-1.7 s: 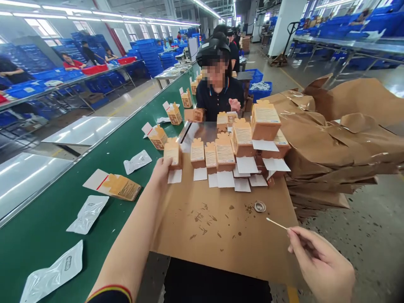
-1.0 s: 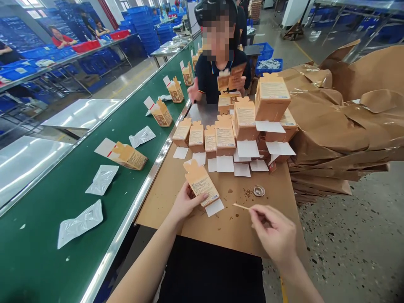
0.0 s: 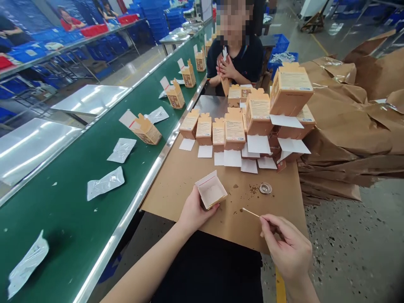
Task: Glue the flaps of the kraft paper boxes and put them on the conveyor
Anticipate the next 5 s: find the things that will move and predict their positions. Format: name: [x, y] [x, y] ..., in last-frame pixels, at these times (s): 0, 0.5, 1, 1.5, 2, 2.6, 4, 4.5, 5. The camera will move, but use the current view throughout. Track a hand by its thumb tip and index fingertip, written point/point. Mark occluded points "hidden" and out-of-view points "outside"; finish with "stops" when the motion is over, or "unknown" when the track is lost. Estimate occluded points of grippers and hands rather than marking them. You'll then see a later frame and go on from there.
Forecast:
cotton swab: [252, 213] [251, 211] [264, 204] [279, 196] [273, 191] [234, 201] [247, 202] [265, 201] [285, 200]
kraft paper box: [211, 191] [103, 186] [160, 101] stops
kraft paper box: [190, 123] [190, 123] [190, 123] [198, 144] [210, 176] [219, 174] [109, 180] [114, 162] [114, 162]
kraft paper box: hidden hidden hidden hidden [191, 121] [191, 121] [191, 121] [191, 121] [164, 131]
left hand: [215, 204]/[206, 186] [134, 187]/[108, 189] [152, 178]/[134, 168] unknown

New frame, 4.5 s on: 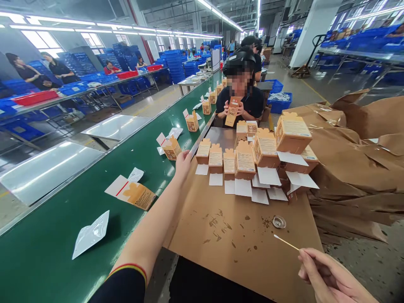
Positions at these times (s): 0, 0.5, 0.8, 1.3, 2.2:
cotton swab: [281, 238] [301, 238] [286, 225] [246, 242] [275, 255]
kraft paper box: [203, 151] [181, 160] [216, 211] [224, 209] [229, 226]
left hand: [194, 154]/[189, 155] [189, 164]/[186, 162] [221, 223]/[215, 212] [232, 220]/[223, 210] [235, 245]/[229, 223]

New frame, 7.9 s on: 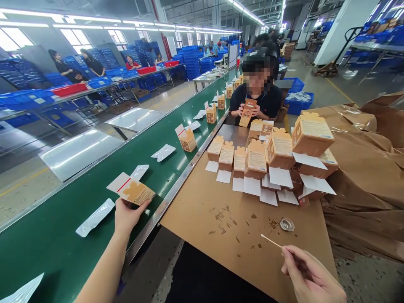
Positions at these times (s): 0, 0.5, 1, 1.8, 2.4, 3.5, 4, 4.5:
cotton swab: [271, 241] [283, 246] [307, 255] [247, 238] [247, 237] hidden hidden [308, 248]
kraft paper box: [136, 193] [202, 121] stops
kraft paper box: [215, 148] [215, 148] [206, 164] [226, 200] [227, 205] [133, 193] [176, 147] [176, 147]
right hand: [285, 250]/[283, 256] [300, 259]/[295, 264] [322, 262]/[316, 264] [258, 240]/[252, 247] [257, 240]/[252, 248] unknown

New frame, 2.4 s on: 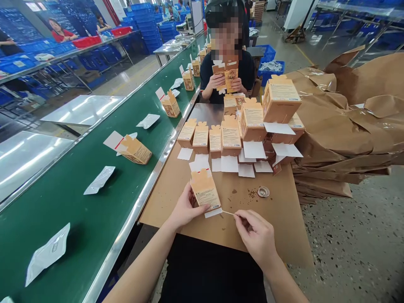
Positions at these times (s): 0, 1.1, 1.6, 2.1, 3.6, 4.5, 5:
cotton swab: [229, 213] hidden hidden [281, 209] [243, 218] hidden hidden
kraft paper box: [205, 189] [93, 200] [133, 136] stops
kraft paper box: [187, 132] [187, 132] [187, 132] hidden [213, 201] [98, 204] [101, 186]
left hand: [210, 205]/[202, 185] [121, 202]/[97, 200] [136, 172]/[124, 170] unknown

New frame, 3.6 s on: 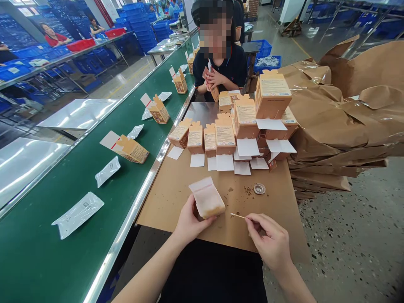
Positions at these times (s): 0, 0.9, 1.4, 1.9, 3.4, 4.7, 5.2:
cotton swab: [239, 216] hidden hidden [276, 208] [223, 210] hidden [264, 202]
kraft paper box: [208, 200] [88, 209] [145, 124] stops
kraft paper box: [181, 132] [181, 132] [181, 132] [151, 153] [200, 188] [93, 200] [101, 179]
left hand: [214, 215]/[205, 196] [116, 213]/[88, 215] [165, 134]/[164, 134] [155, 163]/[155, 163] [210, 203]/[199, 187] [117, 209]/[87, 212] [189, 126]/[185, 129]

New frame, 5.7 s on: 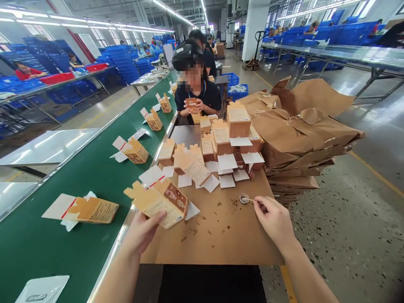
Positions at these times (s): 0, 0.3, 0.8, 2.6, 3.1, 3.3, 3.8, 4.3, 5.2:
cotton swab: [249, 199] [247, 203] [212, 230] hidden [261, 219] [257, 213] [249, 199] [208, 231] [214, 232]
kraft paper box: [161, 202] [184, 212] [189, 212] [77, 227] stops
kraft paper box: [197, 168] [197, 168] [197, 168] [197, 168] [156, 210] [148, 223] [159, 214] [166, 212] [174, 226]
left hand: [163, 206]/[166, 193] [189, 219]/[184, 211] [197, 219]/[188, 210] [123, 238]/[99, 240] [147, 211]/[139, 218] [147, 207]/[138, 206] [162, 217]/[154, 212] [174, 217]/[170, 209] [187, 238]/[170, 222]
right hand: [254, 198]/[252, 204] [252, 206]/[250, 211] [215, 227]/[213, 236] unknown

